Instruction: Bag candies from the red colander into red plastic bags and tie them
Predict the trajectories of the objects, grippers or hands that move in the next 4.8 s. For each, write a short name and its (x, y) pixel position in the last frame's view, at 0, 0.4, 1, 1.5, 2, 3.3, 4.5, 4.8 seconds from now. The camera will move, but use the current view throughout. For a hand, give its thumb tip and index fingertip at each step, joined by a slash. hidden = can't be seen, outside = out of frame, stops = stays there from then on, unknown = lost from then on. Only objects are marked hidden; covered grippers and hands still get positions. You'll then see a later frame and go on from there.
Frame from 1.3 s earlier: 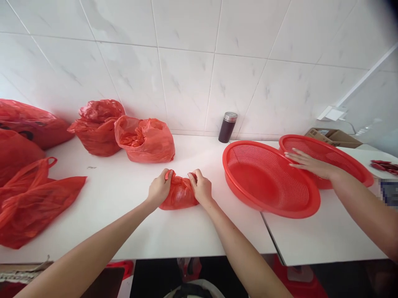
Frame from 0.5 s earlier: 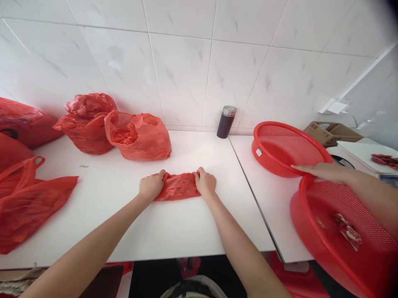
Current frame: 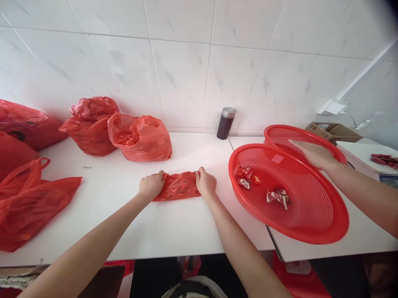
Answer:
filled red plastic bag with knotted handles: (178, 186) (176, 182) (181, 189) (160, 178) (69, 211) (5, 214) stops
thin red plastic bag with loop handles: hidden hidden hidden hidden hidden hidden (157, 99) (199, 141)
pale red plastic bag stuffed with spare bags: (142, 139) (142, 139) (142, 139) (142, 139) (142, 139) (147, 147) (153, 133) (160, 129)
left hand: (164, 177)/(163, 179) (151, 176)/(144, 188) (178, 177)/(177, 175) (165, 165)/(166, 162) (89, 180)/(77, 189) (148, 138)/(146, 134) (159, 124)/(161, 127) (168, 136)/(169, 134)
right hand: (197, 172)/(198, 175) (203, 165)/(202, 170) (194, 166)/(194, 164) (197, 173)/(200, 169) (196, 176)/(197, 172) (187, 181)/(185, 176) (167, 150)/(173, 136) (194, 146)/(191, 145)

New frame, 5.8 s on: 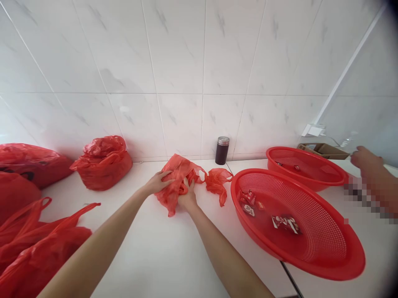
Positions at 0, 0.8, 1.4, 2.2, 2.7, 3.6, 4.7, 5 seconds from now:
thin red plastic bag with loop handles: (218, 181) (218, 181) (218, 181) (203, 213) (212, 226) (212, 225) (207, 230) (206, 231)
pale red plastic bag stuffed with spare bags: (174, 184) (148, 169) stops
crumpled bunch of empty red bags: hidden (196, 173) (195, 161) stops
left hand: (173, 178)/(170, 170) (162, 172)/(162, 163) (190, 183)/(193, 178) (184, 220)/(185, 212) (179, 229)/(189, 222) (172, 250)/(179, 249) (198, 241)/(197, 224) (201, 249)/(192, 219)

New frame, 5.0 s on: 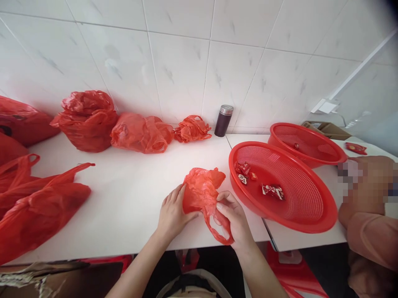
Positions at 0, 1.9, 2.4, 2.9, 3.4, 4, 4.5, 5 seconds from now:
thin red plastic bag with loop handles: (203, 192) (201, 213) (203, 209) (191, 205) (188, 202) (187, 203) (189, 203) (193, 201)
handful of red wrapped candies: (243, 171) hidden (247, 156) (206, 193) (203, 184) (190, 196) (187, 197) (187, 197)
left hand: (194, 207)/(187, 184) (164, 196)/(171, 193) (166, 195)/(172, 191) (170, 196)/(171, 187) (176, 201)/(171, 186) (174, 201)/(171, 186) stops

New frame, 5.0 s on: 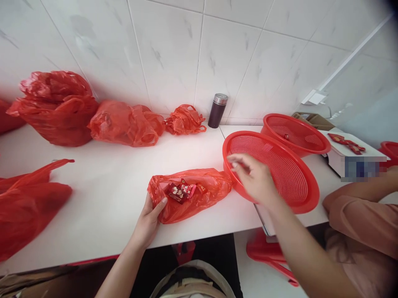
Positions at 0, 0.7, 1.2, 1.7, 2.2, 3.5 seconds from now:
handful of red wrapped candies: (264, 178) (264, 178) (264, 178) (260, 175) (259, 156) (198, 186)
small orange wrapped candy: hidden hidden (257, 171) (257, 171) (257, 171) (246, 177)
right hand: (235, 164)/(227, 158) (240, 178)/(236, 170) unknown

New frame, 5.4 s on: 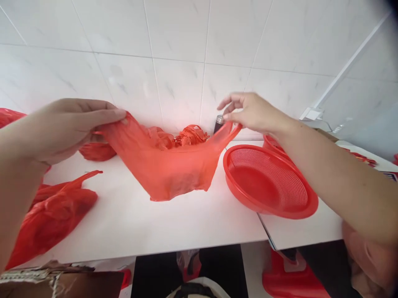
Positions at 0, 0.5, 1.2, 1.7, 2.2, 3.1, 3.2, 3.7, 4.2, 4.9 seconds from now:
thin red plastic bag with loop handles: (177, 170) (170, 171) (164, 173) (176, 175) (176, 181) (172, 200) (175, 197) (178, 196) (176, 194) (161, 208)
right hand: (220, 127)/(216, 120) (188, 109)/(182, 101) (173, 134)/(170, 126) (176, 140)/(166, 143) (186, 148)/(194, 154) (183, 176)/(184, 179) (186, 175)/(187, 177) (187, 179)/(189, 180) (195, 175)/(194, 177) (172, 173)/(177, 176)

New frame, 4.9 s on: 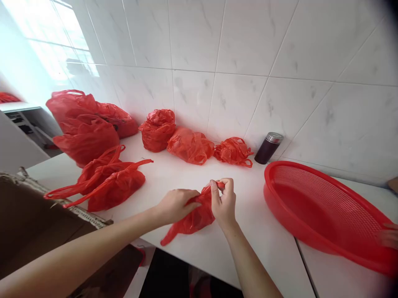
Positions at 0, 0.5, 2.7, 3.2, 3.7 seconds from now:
filled red plastic bag with knotted handles: (117, 189) hidden (38, 226) stops
thin red plastic bag with loop handles: (194, 215) (132, 188) (29, 236) (31, 235) (34, 235)
left hand: (200, 204)/(201, 200) (141, 167)/(140, 156) (26, 230)/(18, 235) unknown
right hand: (212, 184)/(216, 188) (232, 188)/(233, 185) (217, 192)/(219, 190) stops

